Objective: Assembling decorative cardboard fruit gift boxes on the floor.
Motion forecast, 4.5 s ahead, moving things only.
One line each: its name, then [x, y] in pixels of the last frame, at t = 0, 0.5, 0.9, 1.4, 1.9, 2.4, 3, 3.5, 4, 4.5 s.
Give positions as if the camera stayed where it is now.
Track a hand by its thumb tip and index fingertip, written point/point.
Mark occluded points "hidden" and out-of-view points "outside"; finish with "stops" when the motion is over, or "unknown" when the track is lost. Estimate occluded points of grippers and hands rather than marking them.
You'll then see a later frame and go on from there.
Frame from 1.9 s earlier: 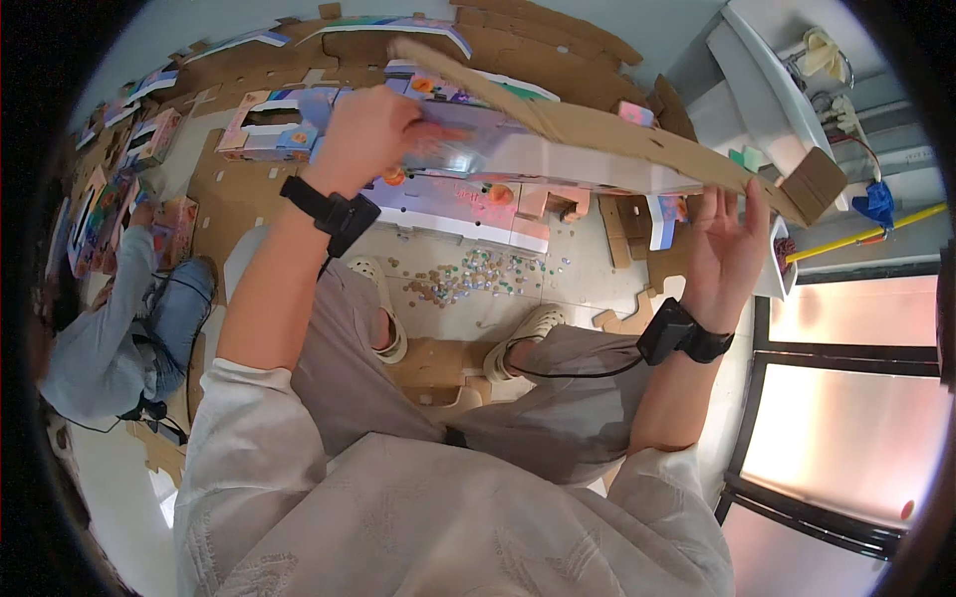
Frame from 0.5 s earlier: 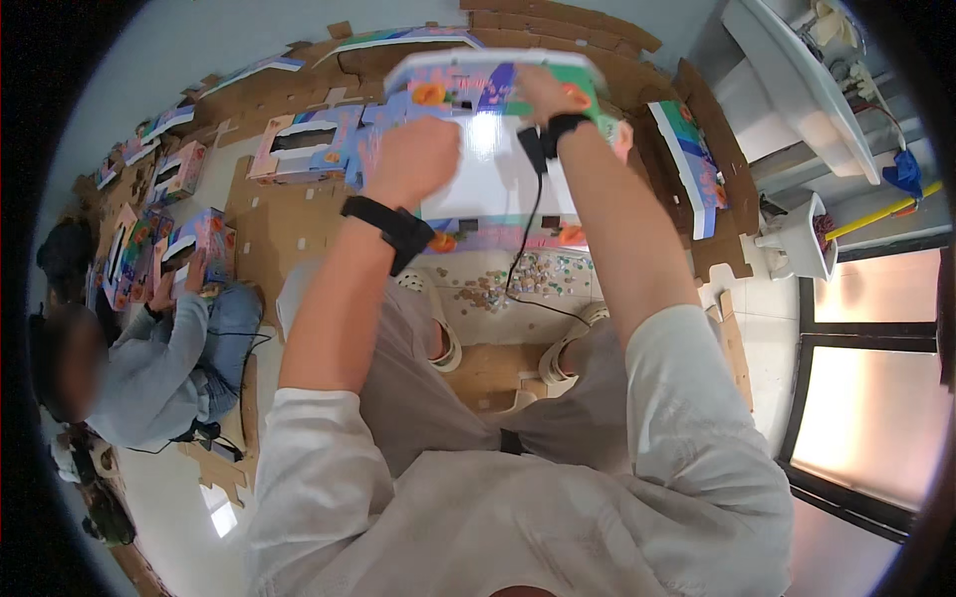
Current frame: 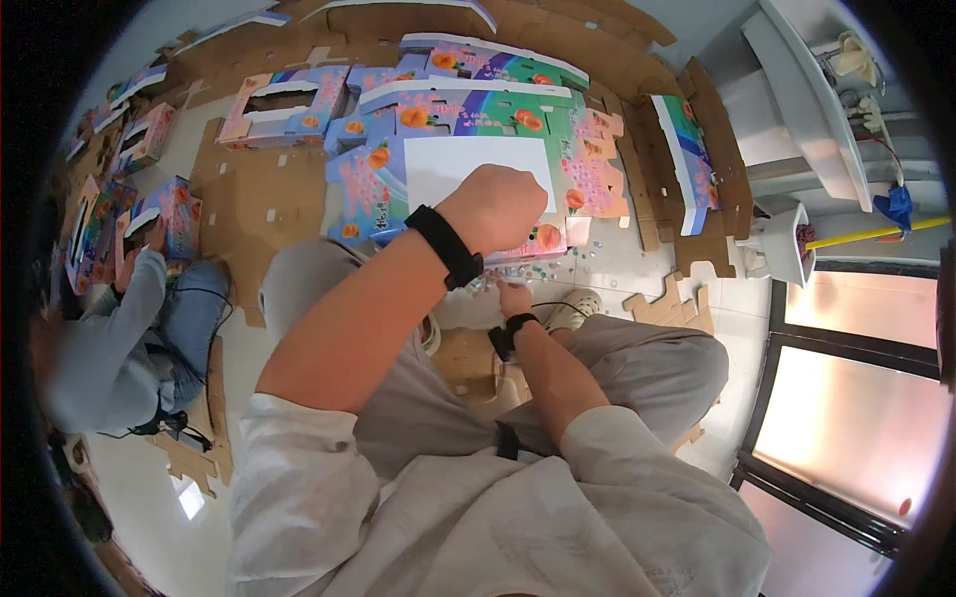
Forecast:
flat peach-print cardboard box blank: [478, 173] [477, 174] [474, 171] [473, 167] [472, 149] [473, 135] [484, 166] [508, 141] [491, 147] [488, 143]
left hand: [512, 219]/[510, 217] [517, 260]/[515, 252] [526, 268]/[516, 262] [525, 259]/[513, 257] [518, 270]/[513, 263] [515, 272]/[511, 268] [512, 272]/[507, 263] [510, 270]/[504, 262] [509, 277]/[505, 263] [505, 280]/[501, 267]
right hand: [489, 281]/[507, 273] [495, 253]/[482, 250] [492, 250]/[481, 254] [496, 247]/[491, 249] [505, 238]/[503, 234] [531, 190]/[506, 184] [507, 250]/[503, 251] [542, 215]/[534, 215] [513, 233]/[500, 233] [501, 215]/[488, 215]

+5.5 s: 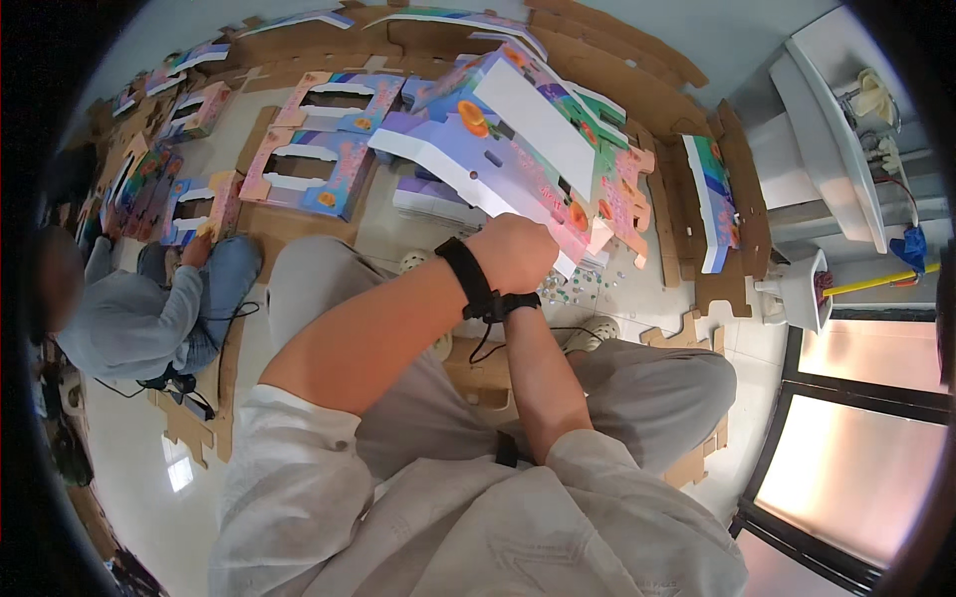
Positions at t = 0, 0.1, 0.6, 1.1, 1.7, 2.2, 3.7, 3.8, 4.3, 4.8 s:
left hand: [525, 270]/[525, 260] [524, 269]/[522, 261] [520, 270]/[518, 264] [524, 266]/[526, 251] [519, 259]/[526, 244] [526, 264]/[526, 259] [537, 288]/[534, 287] [541, 289]/[536, 288] [613, 254]/[609, 242] [325, 133]/[324, 133]
right hand: [516, 233]/[511, 233] [516, 232]/[511, 231] [517, 227]/[515, 227] [525, 206]/[522, 209] [524, 215]/[519, 217] [506, 224]/[497, 222] [573, 261]/[577, 231] [576, 261]/[579, 233] [585, 226]/[591, 218] [797, 219]/[792, 191]

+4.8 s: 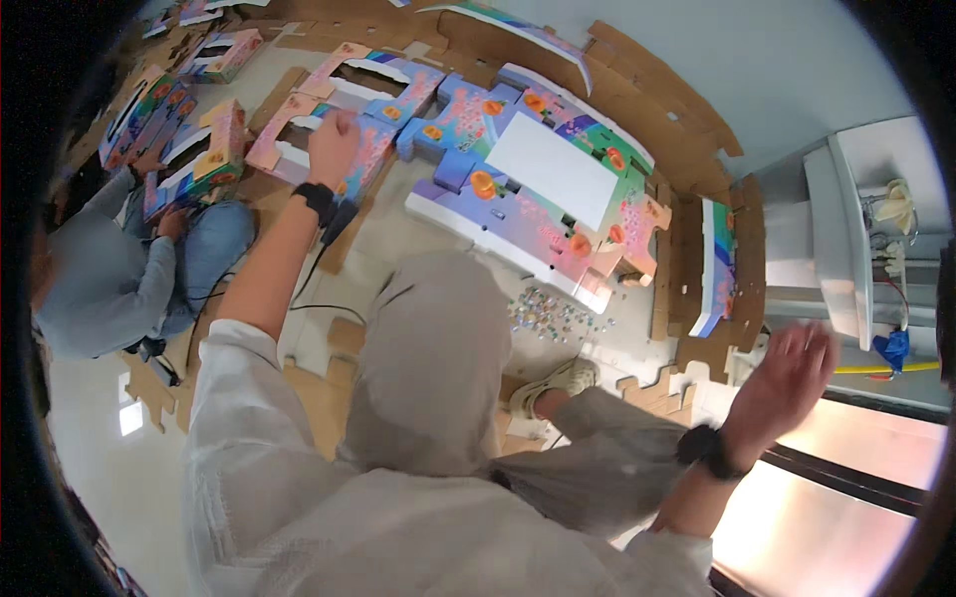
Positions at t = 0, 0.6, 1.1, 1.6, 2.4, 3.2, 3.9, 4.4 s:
peach-print cardboard gift box: [306, 146] [323, 148] [309, 163] [338, 67] [670, 220] [751, 284] [698, 255] [712, 280]
left hand: [355, 120]/[353, 118] [369, 184]/[349, 161] [312, 191]/[306, 188] [203, 69]/[205, 61] [419, 491]/[466, 454] [643, 157]/[754, 122] [581, 124]/[656, 76] [648, 223]/[716, 145]
right hand: [808, 350]/[812, 323] [647, 344]/[648, 335] [626, 350]/[626, 340] [626, 263]/[604, 243] [678, 314]/[689, 247] [703, 366]/[786, 321] [663, 340]/[746, 278] [646, 332]/[724, 280]

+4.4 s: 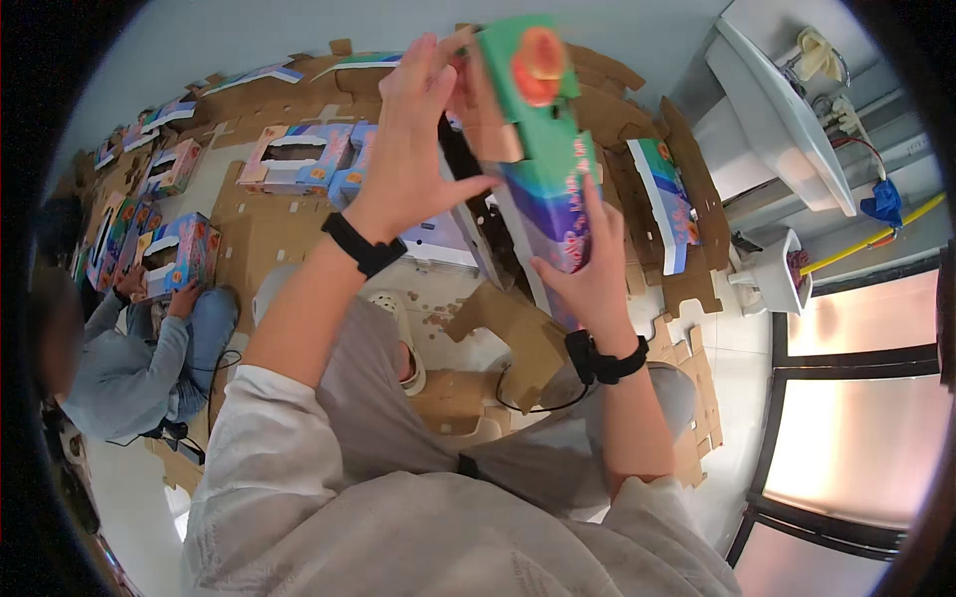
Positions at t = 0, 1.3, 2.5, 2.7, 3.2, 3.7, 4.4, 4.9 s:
peach-print cardboard gift box: [530, 172] [559, 178] [658, 132] [563, 89] [485, 217] [478, 163] [607, 52] [619, 69]
left hand: [481, 162]/[463, 64] [463, 165]/[458, 124] [482, 201]/[475, 195] [547, 313]/[529, 303] [561, 326]/[549, 318] [567, 300]/[550, 297] [399, 64]/[353, 47] [456, 98]/[453, 70]
right hand: [547, 265]/[592, 178] [603, 244]/[652, 196] [710, 224]/[733, 211] [626, 204]/[628, 183] [480, 293]/[476, 277] [539, 186]/[529, 164] [847, 172]/[852, 154] [617, 214]/[637, 168]

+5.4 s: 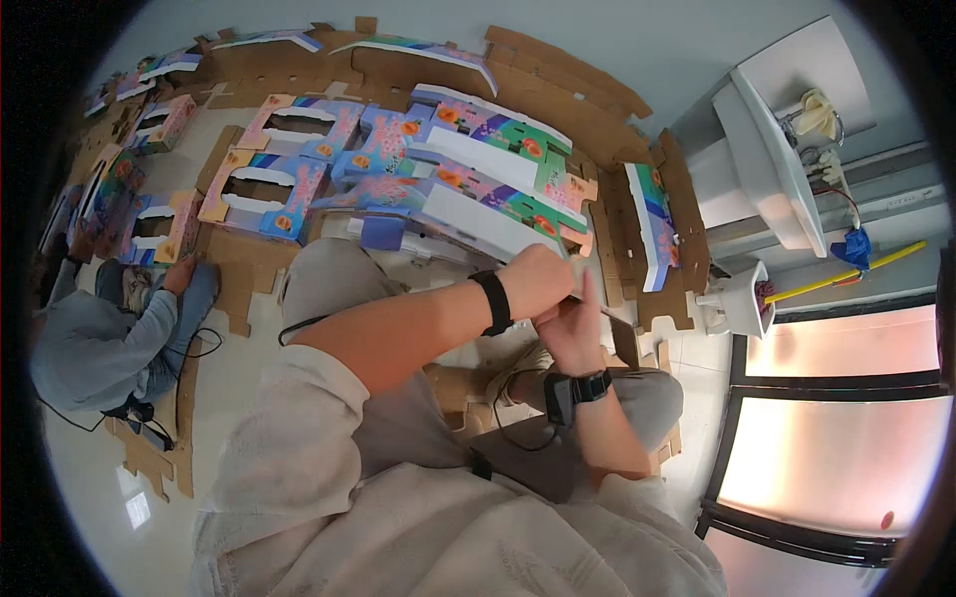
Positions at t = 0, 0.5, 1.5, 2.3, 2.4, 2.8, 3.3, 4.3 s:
peach-print cardboard gift box: [471, 209] [508, 194] [490, 197] [490, 178] [486, 189] [484, 163] [474, 161] [486, 172]
left hand: [551, 294]/[548, 290] [599, 301]/[588, 293] [529, 333]/[528, 327] [541, 329]/[537, 322] [540, 329]/[536, 323] [539, 328]/[533, 323] [532, 328]/[530, 325] [523, 329]/[515, 322]
right hand: [582, 275]/[552, 264] [606, 220]/[589, 204] [527, 259]/[515, 256] [501, 258]/[496, 254] [494, 257]/[492, 254] [487, 247]/[493, 242] [507, 240]/[499, 237] [495, 246]/[490, 244]

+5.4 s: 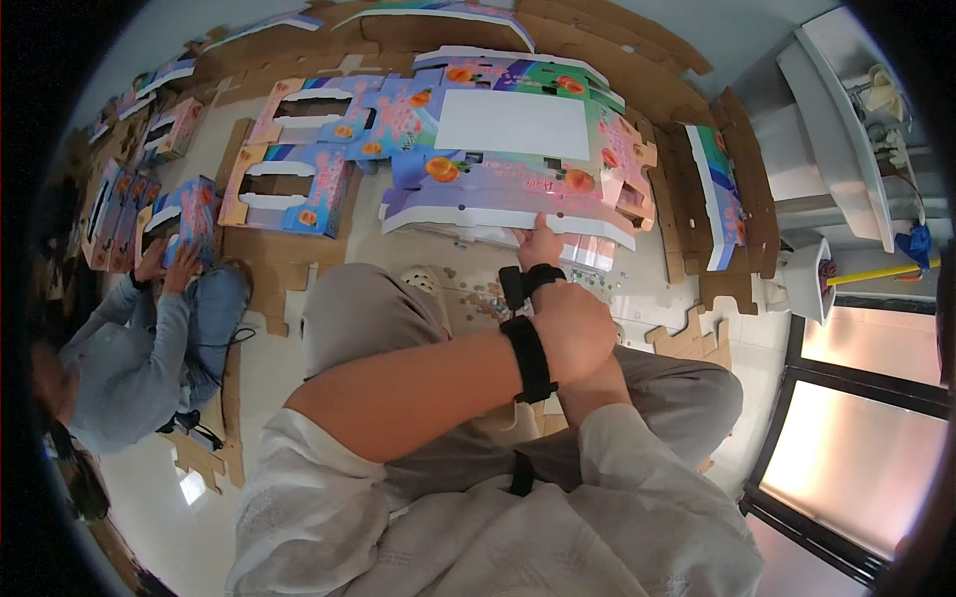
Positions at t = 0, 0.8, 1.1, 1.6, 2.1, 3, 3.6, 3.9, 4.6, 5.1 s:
peach-print cardboard gift box: [514, 130] [508, 132] [512, 122] [521, 119] [515, 131] [525, 130] [530, 156] [532, 153] [519, 161] [518, 165]
left hand: [575, 349]/[570, 342] [581, 346]/[578, 340] [584, 344]/[579, 339] [583, 347]/[579, 341] [581, 346]/[572, 341] [572, 349]/[556, 343] [571, 347]/[555, 341] [574, 347]/[556, 341] [340, 112]/[343, 101] [392, 147]/[365, 132]
right hand: [540, 214]/[542, 210] [539, 212]/[535, 208] [547, 217]/[536, 213] [543, 204]/[549, 199] [537, 215]/[545, 212] [541, 216]/[551, 212] [544, 241]/[542, 243] [543, 240]/[548, 240] [627, 242]/[631, 246] [627, 213]/[635, 218]

